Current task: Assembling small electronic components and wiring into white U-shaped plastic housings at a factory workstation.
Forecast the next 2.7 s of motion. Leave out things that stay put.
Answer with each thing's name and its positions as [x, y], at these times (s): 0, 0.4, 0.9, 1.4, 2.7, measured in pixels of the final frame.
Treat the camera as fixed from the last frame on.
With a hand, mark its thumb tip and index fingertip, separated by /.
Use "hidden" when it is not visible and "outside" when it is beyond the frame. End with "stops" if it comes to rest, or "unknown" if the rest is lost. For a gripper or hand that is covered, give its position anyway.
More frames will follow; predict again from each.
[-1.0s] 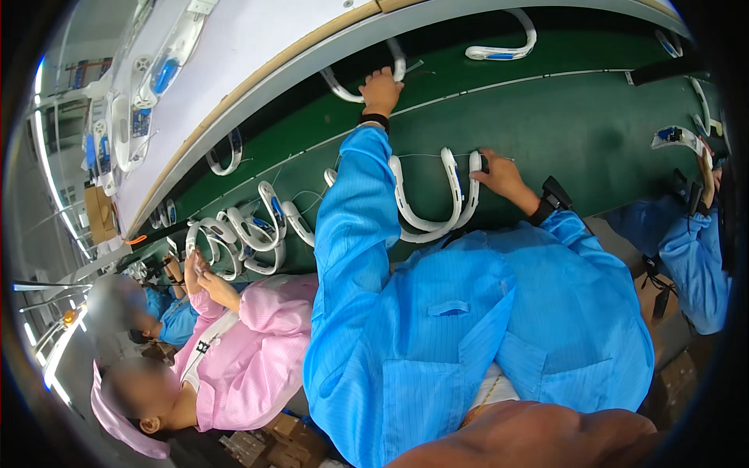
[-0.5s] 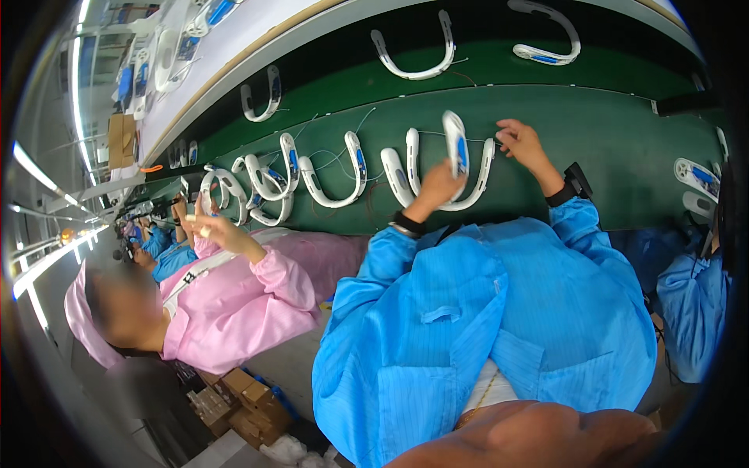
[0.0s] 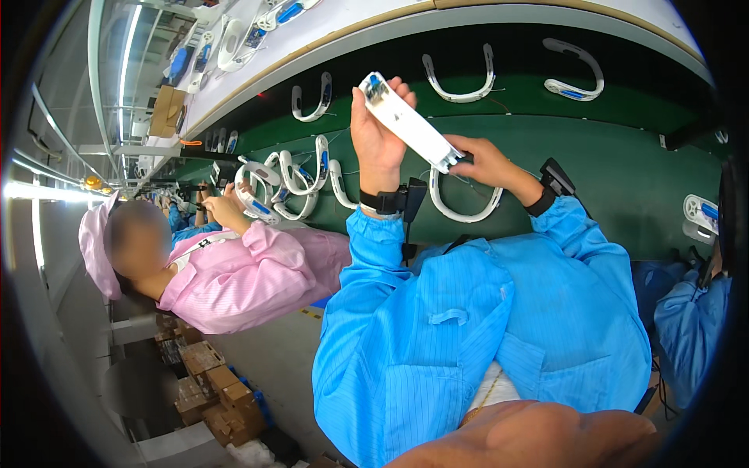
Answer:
white U-shaped plastic housing with wires: [407, 122] [426, 118] [446, 123] [452, 112] [467, 133]
left hand: [364, 92]/[387, 84] [401, 91]/[405, 86] [427, 97]/[429, 87] [476, 119]/[457, 89] [437, 106]/[447, 104]
right hand: [455, 177]/[439, 139] [490, 136]/[485, 129] [553, 113]/[543, 111] [497, 143]/[496, 148] [508, 157]/[508, 155]

